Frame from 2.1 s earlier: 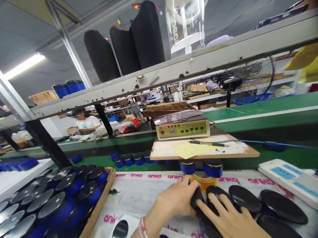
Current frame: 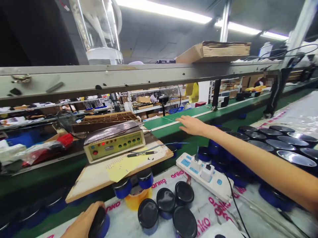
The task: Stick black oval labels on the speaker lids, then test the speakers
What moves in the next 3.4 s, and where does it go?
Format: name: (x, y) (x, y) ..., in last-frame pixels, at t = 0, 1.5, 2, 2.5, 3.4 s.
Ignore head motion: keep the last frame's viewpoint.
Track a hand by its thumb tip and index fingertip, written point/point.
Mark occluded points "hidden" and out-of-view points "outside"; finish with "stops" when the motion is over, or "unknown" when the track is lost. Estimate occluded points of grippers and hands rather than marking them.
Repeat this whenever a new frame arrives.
blue speaker with black lid: (99, 223) (113, 216) hidden hidden hidden
blue speaker with black lid: (148, 216) (134, 222) (101, 200) hidden hidden
blue speaker with black lid: (185, 223) (185, 223) (185, 223) (185, 223) (159, 167)
left hand: outside/(103, 207) outside/(130, 212) (103, 202)/(92, 193) (111, 179)/(108, 173) (102, 200)/(103, 194)
right hand: (175, 136)/(173, 131) (178, 126)/(179, 127) (178, 104)/(178, 114) (202, 236)/(178, 206) (155, 165)/(156, 161)

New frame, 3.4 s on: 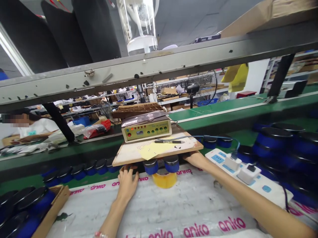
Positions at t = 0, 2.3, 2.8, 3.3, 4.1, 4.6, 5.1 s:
blue speaker with black lid: hidden (222, 170) (215, 168) (216, 169) (220, 166) (172, 173) (148, 189)
black charging cable: hidden (257, 160) hidden hidden (231, 178) (240, 170) outside
left hand: (135, 172)/(135, 168) (203, 156)/(213, 154) (196, 150)/(214, 156) (234, 176)/(203, 157) (218, 178)/(233, 185) (166, 180)/(170, 159) (260, 160)/(257, 140)
right hand: (181, 155)/(182, 151) (265, 167)/(246, 164) unknown

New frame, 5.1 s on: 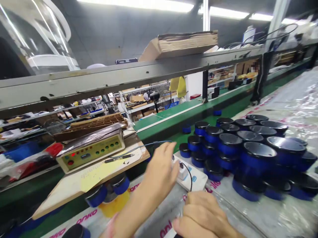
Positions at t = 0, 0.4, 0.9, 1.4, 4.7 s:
blue speaker with black lid: (185, 150) (192, 145) (141, 188) (143, 192) (94, 230)
black charging cable: (180, 223) (205, 185) (153, 188) (153, 185) (194, 190)
left hand: (174, 161)/(174, 144) (198, 153)/(190, 136) (123, 176)/(142, 173) (125, 171)/(143, 174) (194, 170)/(179, 146)
right hand: (191, 230)/(175, 217) (211, 198)/(189, 173) (154, 191)/(149, 192) (155, 186)/(150, 189) (192, 197)/(178, 178)

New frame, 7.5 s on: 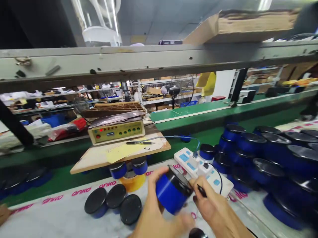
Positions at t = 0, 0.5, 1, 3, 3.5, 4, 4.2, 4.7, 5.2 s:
blue speaker with black lid: (173, 190) (164, 188) (166, 188) (154, 203) stops
blue speaker with black lid: hidden hidden hidden (272, 155) (168, 190) (164, 188) (163, 188) (165, 189) (170, 196)
black charging cable: (201, 190) hidden hidden (298, 158) (247, 175) (193, 193) (189, 191) (185, 197) (191, 193)
left hand: (188, 203)/(173, 165) (156, 168)/(175, 172) (185, 207)/(171, 172) (177, 196)/(182, 186) (160, 179)/(174, 182) (159, 177)/(172, 176) (154, 166)/(175, 179) (155, 169)/(171, 177) (163, 176)/(172, 175)

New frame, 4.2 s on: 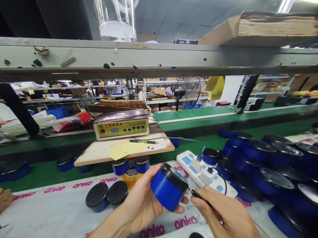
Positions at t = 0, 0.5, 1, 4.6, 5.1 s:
blue speaker with black lid: (169, 188) (170, 189) (175, 197) (169, 187) (173, 182)
black charging cable: (196, 194) (192, 200) (197, 196) hidden (198, 201)
left hand: (160, 165)/(181, 180) (162, 168)/(176, 177) (169, 176)/(177, 176) (181, 194)/(171, 170) (175, 208)/(189, 196)
right hand: (199, 202)/(194, 202) (196, 203)/(190, 204) (190, 202)/(192, 211) unknown

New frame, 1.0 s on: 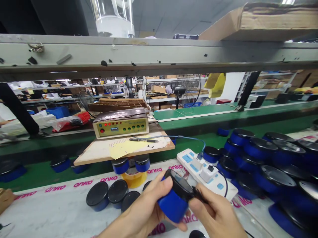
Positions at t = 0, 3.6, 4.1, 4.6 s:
blue speaker with black lid: (175, 196) (169, 186) (173, 181) (170, 181)
black charging cable: (198, 194) hidden (199, 200) (236, 190)
left hand: (169, 174)/(177, 175) (181, 193)/(171, 169) (175, 207)/(190, 195) (166, 206)/(194, 215)

